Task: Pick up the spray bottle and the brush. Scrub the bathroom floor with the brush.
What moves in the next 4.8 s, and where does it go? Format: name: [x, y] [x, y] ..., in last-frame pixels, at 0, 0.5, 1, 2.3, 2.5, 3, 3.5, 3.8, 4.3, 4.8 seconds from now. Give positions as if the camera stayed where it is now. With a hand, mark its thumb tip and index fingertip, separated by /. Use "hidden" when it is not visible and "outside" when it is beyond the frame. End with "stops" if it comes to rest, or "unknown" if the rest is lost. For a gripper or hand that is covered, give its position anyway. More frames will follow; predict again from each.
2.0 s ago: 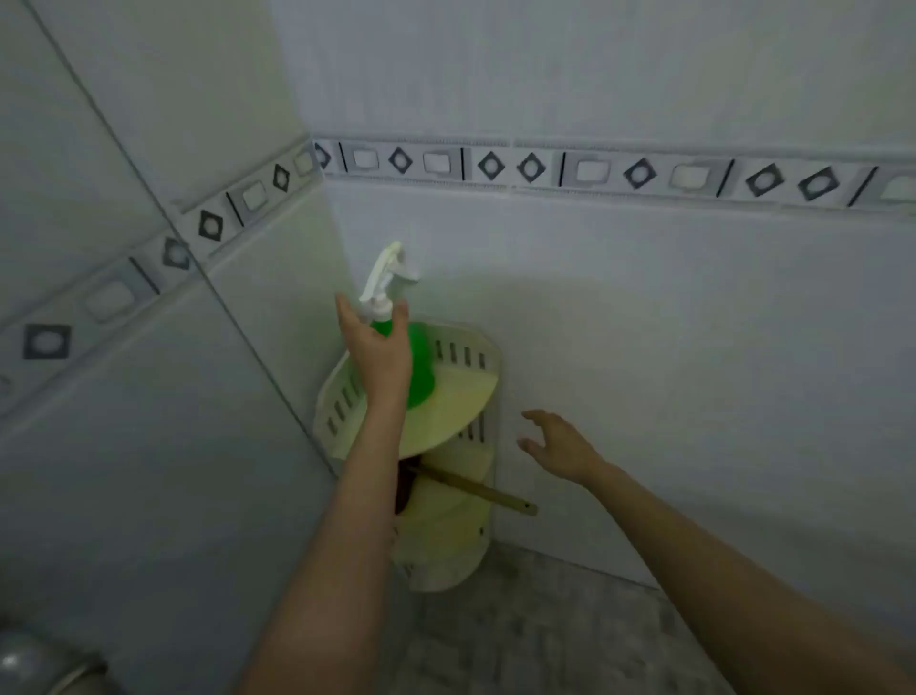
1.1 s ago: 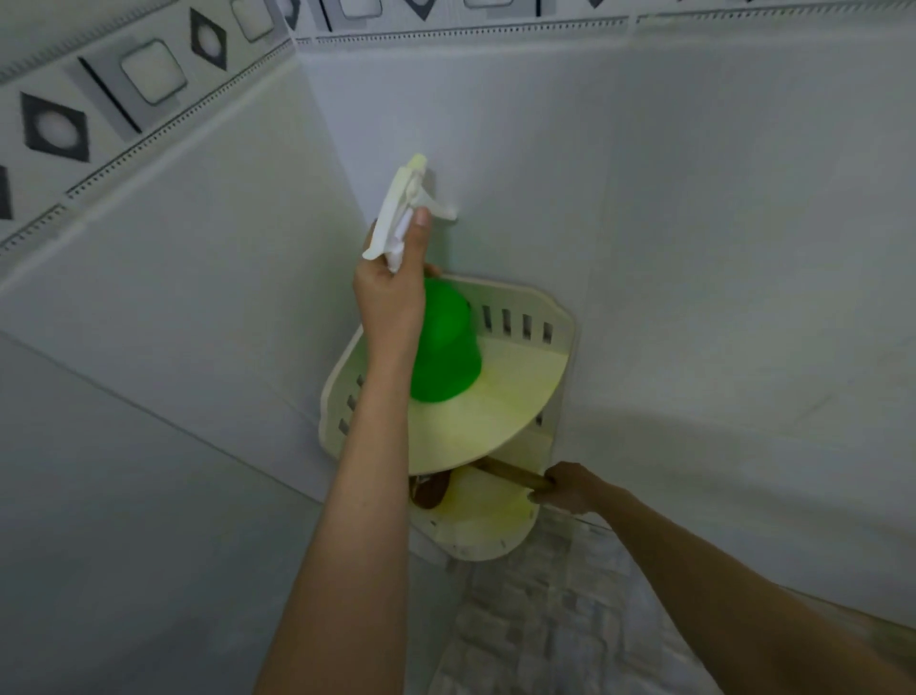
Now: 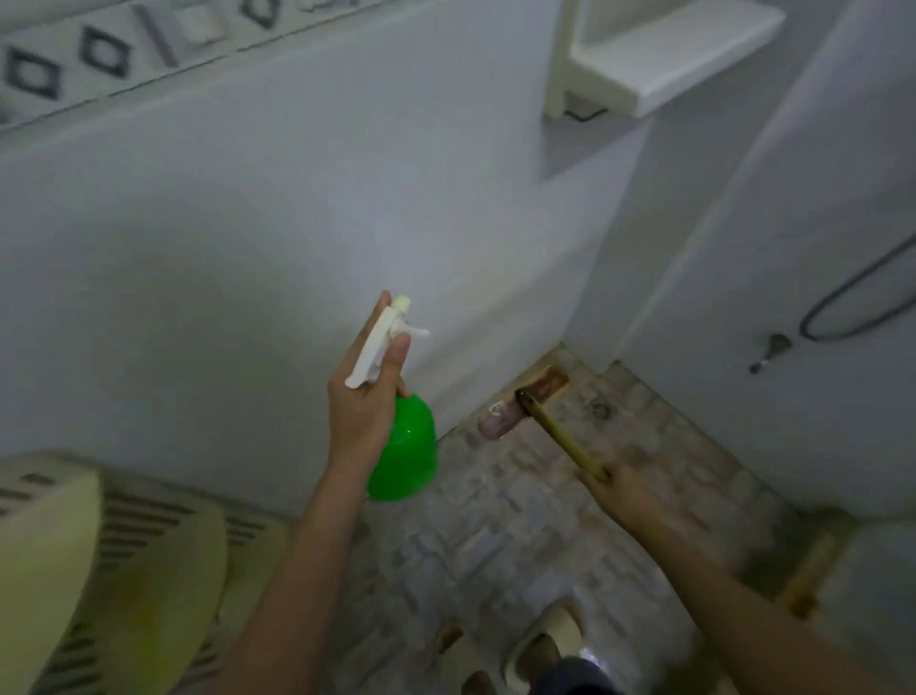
green spray bottle: [396, 418] [620, 422] [618, 467] [576, 494] [581, 494] [581, 494] [568, 468] [571, 481] [550, 499] [582, 485]
wooden scrub brush with handle: [532, 406] [768, 431] [769, 484] [706, 511] [702, 520] [713, 521] [704, 517] [702, 516] [700, 522] [685, 528]
left hand: [398, 337]/[382, 299] [677, 368]/[685, 359] [679, 442]/[687, 433] [637, 488]/[621, 495] [643, 489]/[627, 496] [645, 496]/[629, 497] [624, 458]/[611, 464] [631, 480]/[617, 484] [611, 522]/[592, 516] [644, 484]/[634, 491]
right hand: [579, 470]/[598, 494] [764, 502]/[767, 527] [747, 525]/[732, 544] [707, 538]/[718, 527] [719, 544]/[721, 536] [726, 544]/[726, 542] [718, 542]/[718, 526] [714, 539]/[713, 526] [711, 544]/[714, 523] [711, 546]/[710, 547]

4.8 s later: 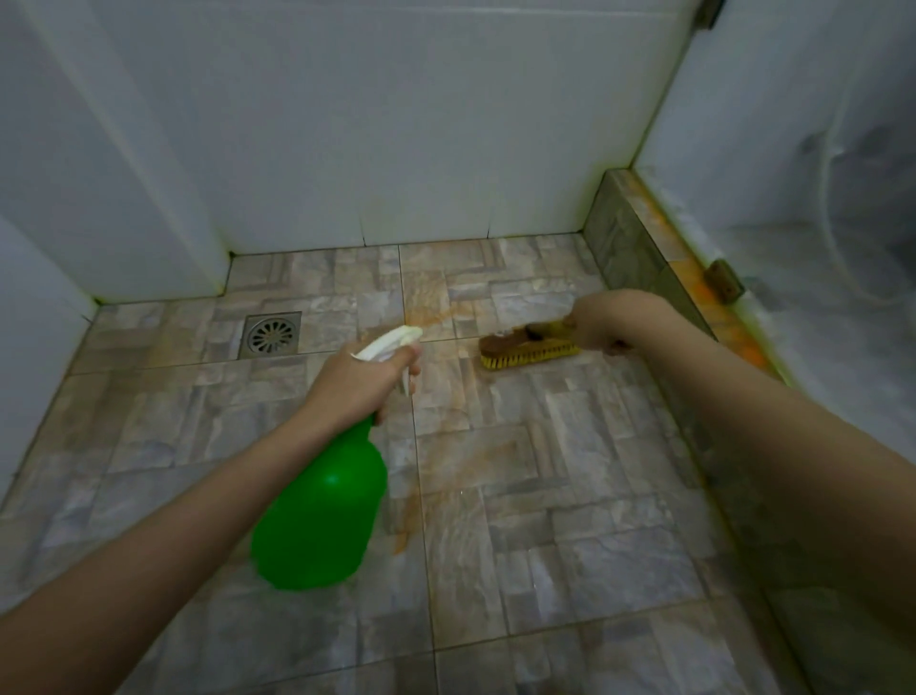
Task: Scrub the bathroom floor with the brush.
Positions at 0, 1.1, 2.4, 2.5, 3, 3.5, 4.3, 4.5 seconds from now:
green spray bottle: [332, 477] [366, 359] [225, 430] [210, 448] [212, 475] [209, 460] [131, 467] [111, 465]
wooden scrub brush with handle: [542, 338] [533, 272] [425, 275] [415, 311] [406, 274] [403, 276] [304, 291] [266, 289]
left hand: [416, 337]/[417, 372] [387, 233]/[390, 255] [232, 285]/[260, 303] [210, 296]/[242, 317] [220, 324]/[252, 352] [205, 319]/[229, 333] [110, 322]/[145, 343] [83, 319]/[124, 338]
right hand: [593, 328]/[588, 335] [573, 284]/[554, 284] [459, 282]/[444, 273] [451, 315]/[423, 292] [453, 299]/[410, 268] [433, 295]/[412, 275] [331, 315]/[318, 290] [295, 310]/[278, 288]

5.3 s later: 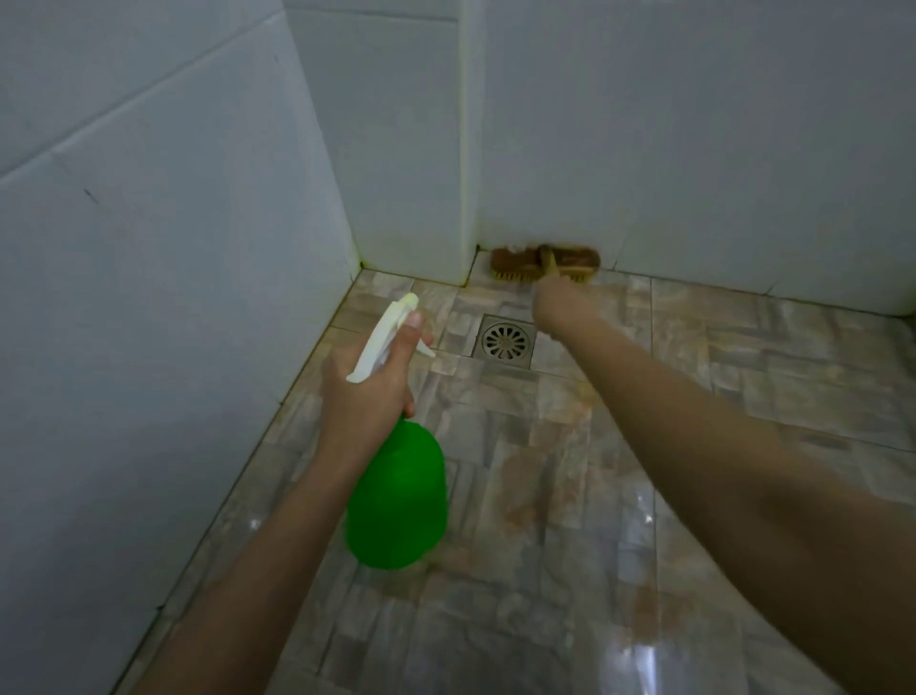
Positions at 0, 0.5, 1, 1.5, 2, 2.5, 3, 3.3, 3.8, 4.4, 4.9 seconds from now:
green spray bottle: [398, 459] [390, 458] [413, 466] [437, 475] [339, 472] [270, 501] [232, 509] [258, 503] [225, 502] [221, 491] [236, 495]
wooden scrub brush with handle: [548, 264] [556, 288] [582, 319] [596, 313] [483, 321] [392, 372] [360, 373] [330, 361] [335, 327] [321, 372] [349, 300]
left hand: [414, 309]/[434, 333] [408, 312]/[428, 332] [441, 311]/[462, 339] [474, 334]/[486, 346] [355, 344]/[355, 351] [238, 359]/[277, 369] [253, 412]/[209, 347] [247, 427]/[206, 335] [222, 369]/[220, 327] [188, 364]/[189, 325] [211, 371]/[215, 331]
right hand: [556, 306]/[553, 297] [562, 324]/[558, 306] [603, 367]/[587, 307] [617, 363]/[602, 297] [527, 366]/[483, 304] [462, 388]/[446, 375] [434, 357]/[404, 351] [401, 353]/[378, 344] [412, 324]/[389, 310] [420, 368]/[388, 352] [418, 312]/[397, 292]

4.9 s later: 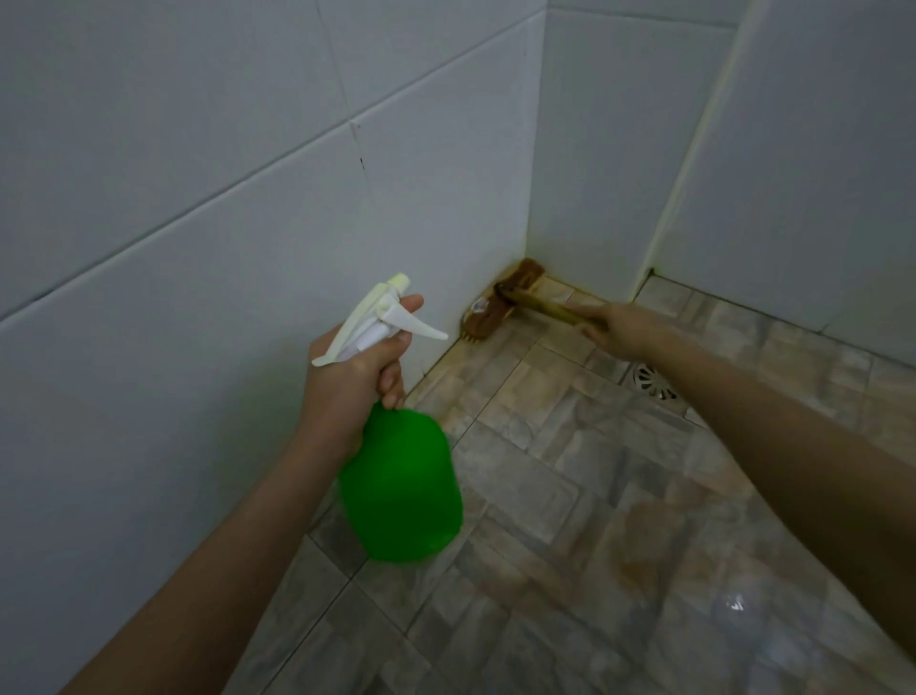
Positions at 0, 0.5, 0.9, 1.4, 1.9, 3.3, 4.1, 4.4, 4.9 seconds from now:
green spray bottle: [396, 450] [410, 454] [408, 446] [398, 473] [372, 477] [337, 676] outside outside [432, 656]
wooden scrub brush with handle: [511, 297] [531, 294] [548, 306] [600, 360] [513, 305] [606, 499] [678, 482] [691, 464] [790, 522]
left hand: [404, 334]/[417, 300] [418, 340]/[425, 305] [432, 311]/[436, 309] [425, 325]/[440, 323] [395, 328]/[412, 324] [471, 516]/[461, 517] [583, 629]/[533, 647] [598, 627]/[554, 649] [572, 497]/[562, 533]
right hand: [576, 325]/[559, 299] [597, 297]/[578, 287] [597, 303]/[592, 299] [635, 328]/[665, 328] [564, 321]/[550, 310] [661, 579]/[640, 526] [747, 549]/[714, 494] [749, 534]/[727, 481] [852, 604]/[820, 555]

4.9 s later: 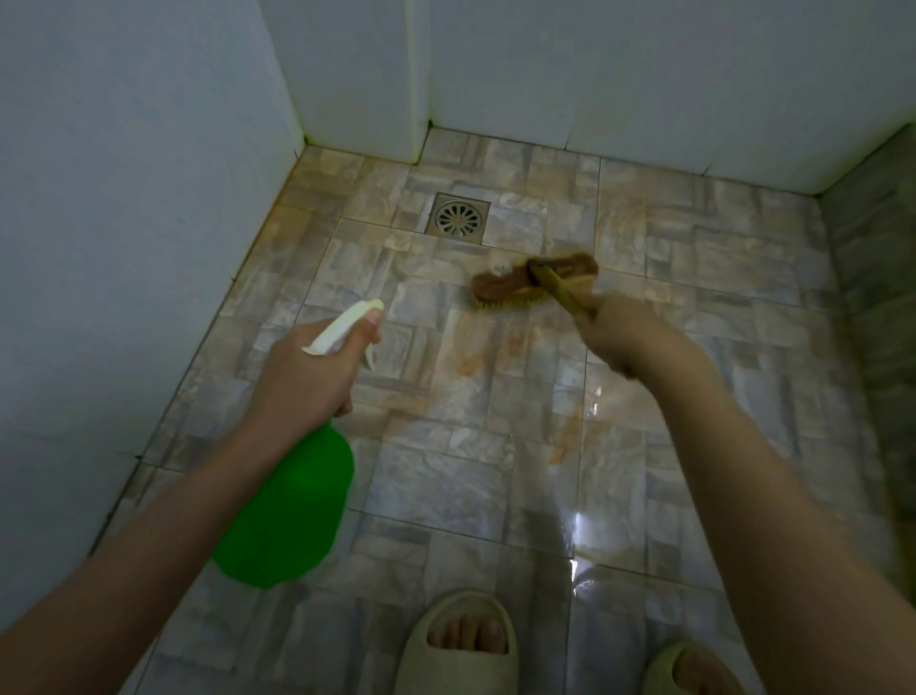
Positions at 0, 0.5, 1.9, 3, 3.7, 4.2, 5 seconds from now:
green spray bottle: [296, 470] [298, 441] [328, 454] [527, 424] [654, 368] [674, 391] [647, 545]
wooden scrub brush with handle: [544, 279] [510, 339] [518, 283] [732, 338] [828, 397] [859, 411] [837, 475]
left hand: [373, 305]/[380, 342] [355, 268]/[372, 307] [406, 288]/[419, 330] [653, 314]/[623, 356] [797, 267]/[766, 312] [797, 280]/[771, 323] [752, 368]/[705, 403]
right hand: [582, 314]/[567, 297] [551, 397]/[518, 333] [578, 279]/[557, 281] [809, 399]/[783, 355] [904, 465]/[856, 417] [900, 493]/[882, 442] [912, 543]/[854, 484]

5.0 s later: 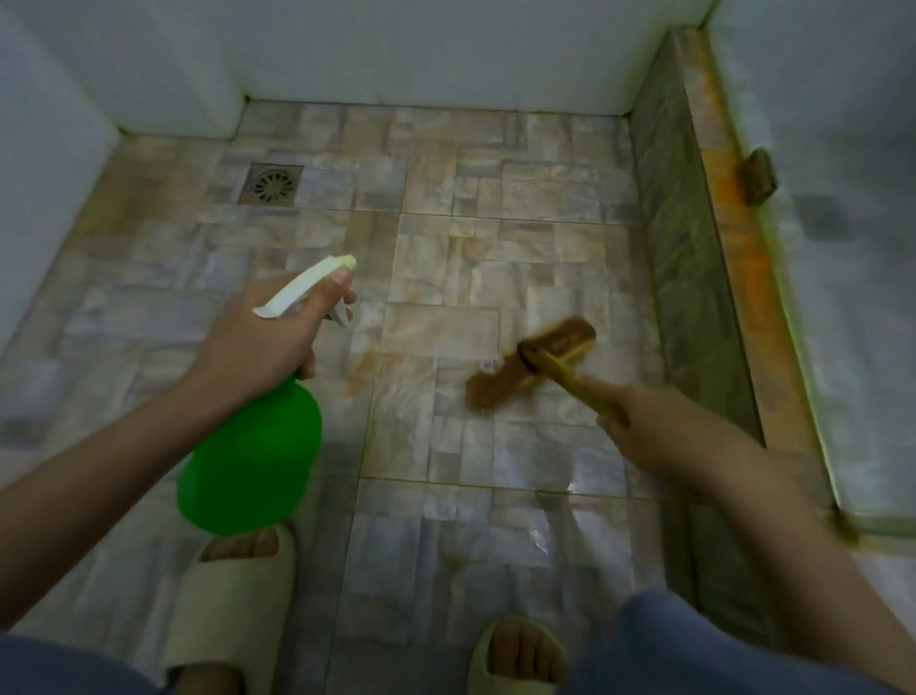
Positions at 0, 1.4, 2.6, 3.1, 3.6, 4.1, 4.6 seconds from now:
green spray bottle: [262, 424] [127, 500] [183, 472] [182, 446] [124, 458] [59, 498] outside
wooden scrub brush with handle: [540, 361] [320, 313] [395, 238] [367, 198] [323, 215] [305, 299] [173, 444]
left hand: [345, 258]/[353, 302] [174, 326]/[205, 362] [227, 308]/[245, 362] [197, 291]/[228, 315] [113, 297]/[158, 316] [41, 316]/[95, 338] outside/[3, 408]
right hand: [594, 409]/[557, 367] [377, 352]/[329, 308] [441, 265]/[425, 242] [416, 205]/[401, 193] [371, 214]/[367, 214] [356, 323]/[314, 299] [191, 513]/[183, 424]

